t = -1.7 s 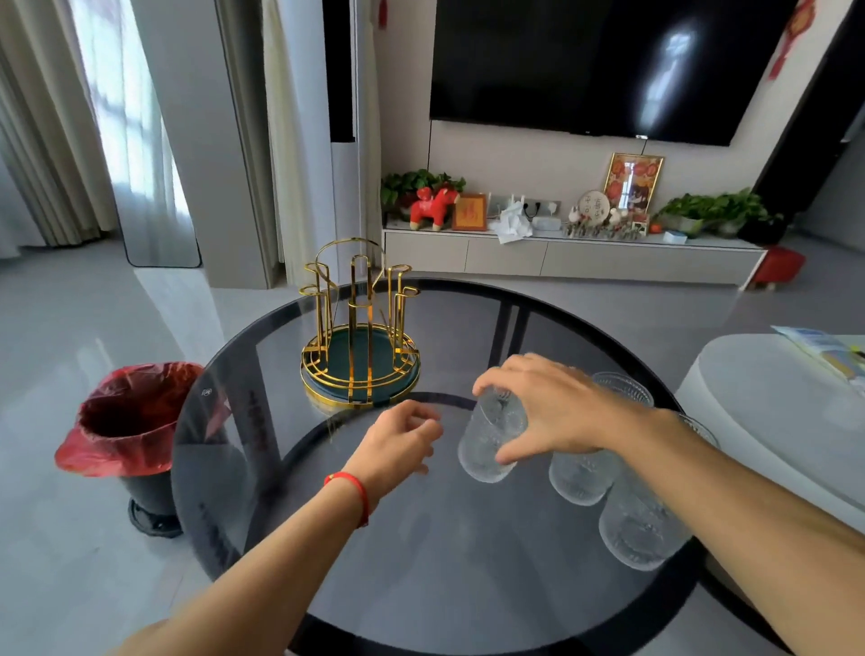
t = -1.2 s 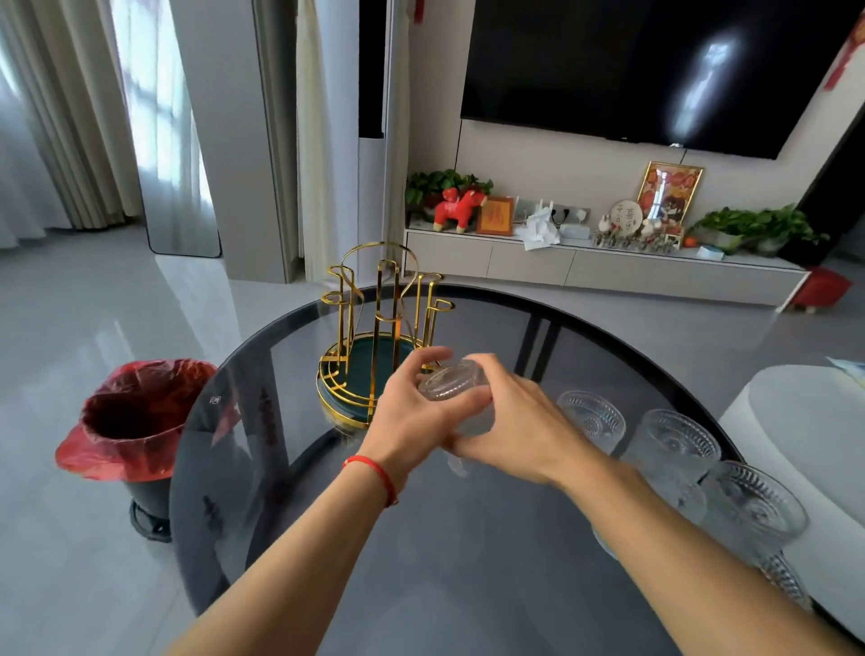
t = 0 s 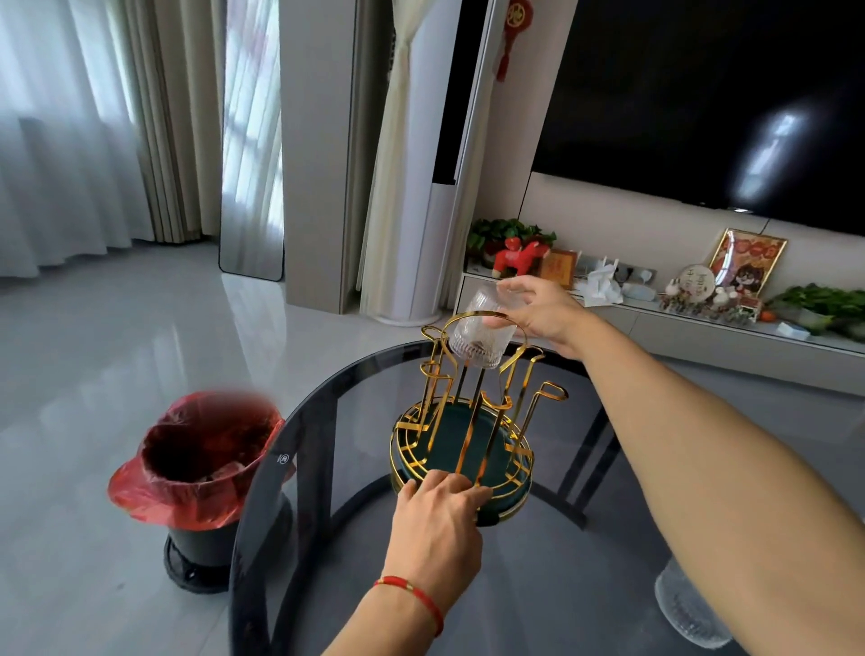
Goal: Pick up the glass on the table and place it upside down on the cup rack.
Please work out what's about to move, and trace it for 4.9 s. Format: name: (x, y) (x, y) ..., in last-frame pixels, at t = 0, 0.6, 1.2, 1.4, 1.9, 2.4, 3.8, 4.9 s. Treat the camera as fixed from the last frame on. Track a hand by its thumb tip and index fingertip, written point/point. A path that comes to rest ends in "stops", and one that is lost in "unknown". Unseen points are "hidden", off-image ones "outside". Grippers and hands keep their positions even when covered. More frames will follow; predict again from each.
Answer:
clear ribbed glass: (482, 327) (477, 354) stops
clear ribbed glass: outside outside outside outside outside outside (540, 357) (530, 380)
left hand: (470, 501)/(492, 468) (470, 525)/(492, 472) (575, 630)/(592, 559) outside outside outside/(734, 655) (468, 526)/(486, 479) (529, 570)/(519, 506)
right hand: (483, 326)/(494, 288) (492, 373)/(478, 314) (754, 567)/(736, 537) outside outside outside (520, 351)/(554, 313) (603, 541)/(605, 455)

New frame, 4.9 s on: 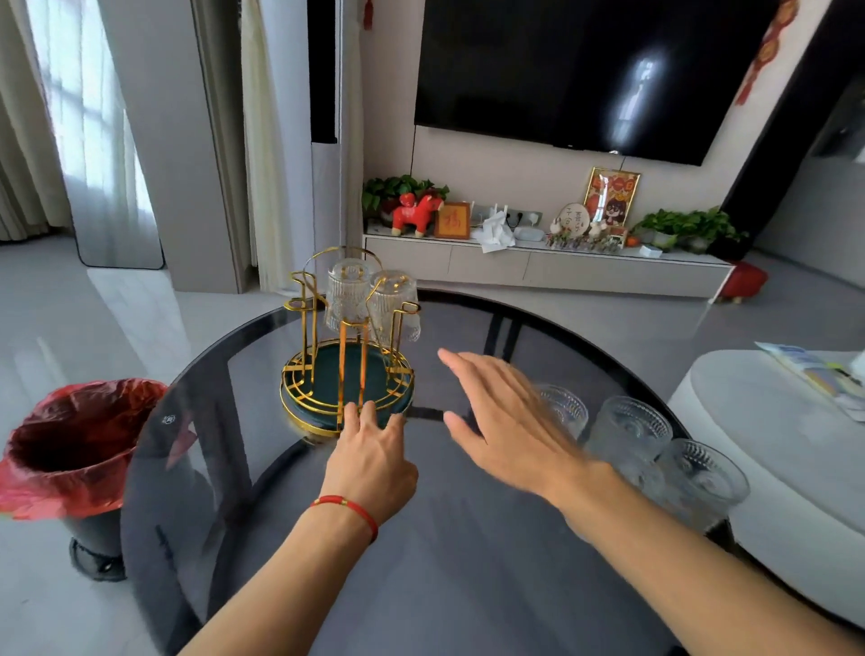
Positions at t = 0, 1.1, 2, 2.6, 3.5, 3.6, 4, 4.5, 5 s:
clear ribbed glass: (560, 413) (499, 411) (340, 203) (300, 268) (305, 300) stops
clear ribbed glass: (612, 490) (612, 490) (612, 490) (612, 490) (612, 490) (612, 490) (607, 494) (559, 487) (476, 424)
left hand: (408, 458)/(399, 412) (521, 415)/(473, 358) (354, 430)/(366, 400) (352, 421)/(357, 401) (352, 439)/(364, 412) (374, 444)/(389, 409) (640, 565)/(599, 456) (614, 511)/(552, 452) (489, 418)/(450, 415)
right hand: (449, 412)/(447, 349) (547, 462)/(542, 409) (349, 190)/(373, 149) (284, 249)/(302, 219) (360, 327)/(351, 285) (396, 373)/(388, 342) (689, 495)/(669, 478) (632, 519)/(619, 512) (515, 424)/(484, 426)

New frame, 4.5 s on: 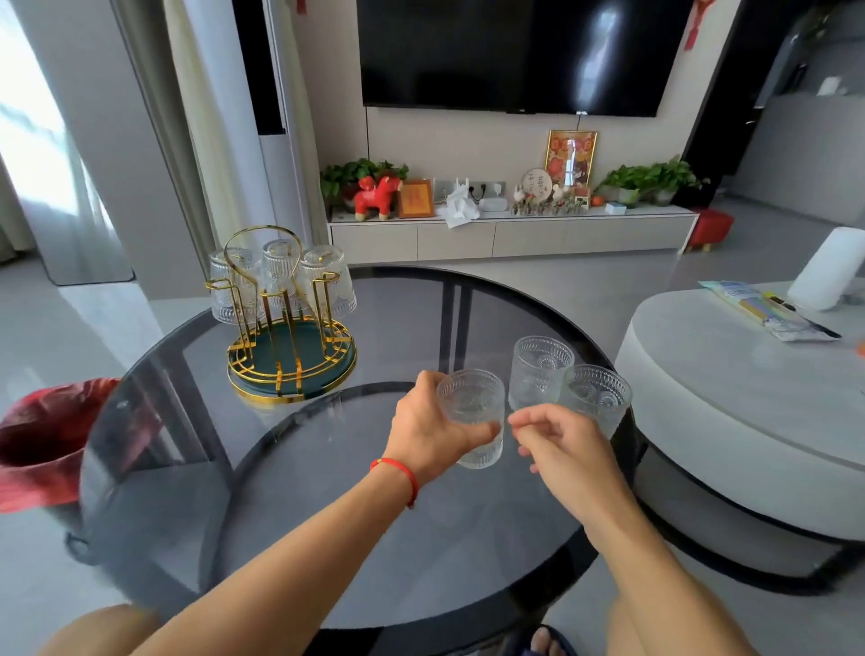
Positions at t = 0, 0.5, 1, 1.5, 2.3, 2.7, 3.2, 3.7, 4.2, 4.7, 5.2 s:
clear ribbed glass: (472, 417) (392, 371) (382, 297) (242, 267) (247, 320) stops
clear ribbed glass: (539, 372) (539, 372) (539, 372) (539, 372) (539, 372) (539, 372) (532, 368) (442, 390) (387, 360) (413, 299) (341, 271)
left hand: (502, 424)/(457, 384) (385, 358)/(366, 364) (330, 399)/(328, 374) (328, 407)/(329, 377) (325, 408)/(329, 388) (337, 400)/(343, 371) (398, 408)/(407, 376) (442, 431)/(411, 360) (396, 360)/(362, 340) (332, 389)/(338, 368) (328, 389)/(337, 365)
right hand: (520, 429)/(508, 424) (420, 364)/(399, 371) (390, 275)/(398, 271) (203, 239)/(231, 202) (219, 293)/(249, 270) (349, 319)/(361, 301) (508, 371)/(543, 332) (423, 391)/(449, 336) (427, 351)/(402, 364) (426, 277)/(436, 290) (316, 249)/(347, 217)

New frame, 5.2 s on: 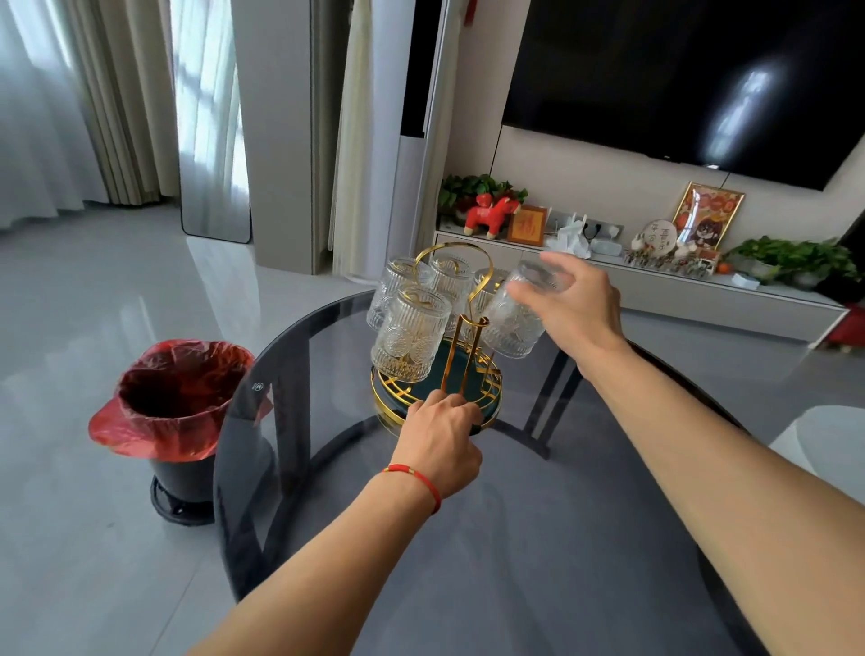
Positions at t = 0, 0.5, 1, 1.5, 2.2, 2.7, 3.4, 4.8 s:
clear ribbed glass: (523, 308) (505, 335) (509, 342) (509, 342) (509, 342) (509, 342) (509, 342) hidden
clear ribbed glass: (835, 565) (835, 565) (835, 565) (835, 565) (804, 520) (603, 451) (500, 309) (445, 350)
left hand: (472, 435)/(483, 408) (470, 434)/(479, 409) (487, 447)/(485, 413) (628, 562)/(635, 514) outside/(768, 451) (510, 440)/(502, 415) (455, 447)/(463, 425) (436, 453)/(439, 433)
right hand: (508, 280)/(541, 249) (487, 329)/(515, 283) (515, 371)/(547, 317) (732, 509)/(717, 480) (825, 516)/(791, 507) (641, 439)/(611, 433) (490, 280)/(529, 239) (457, 318)/(469, 295)

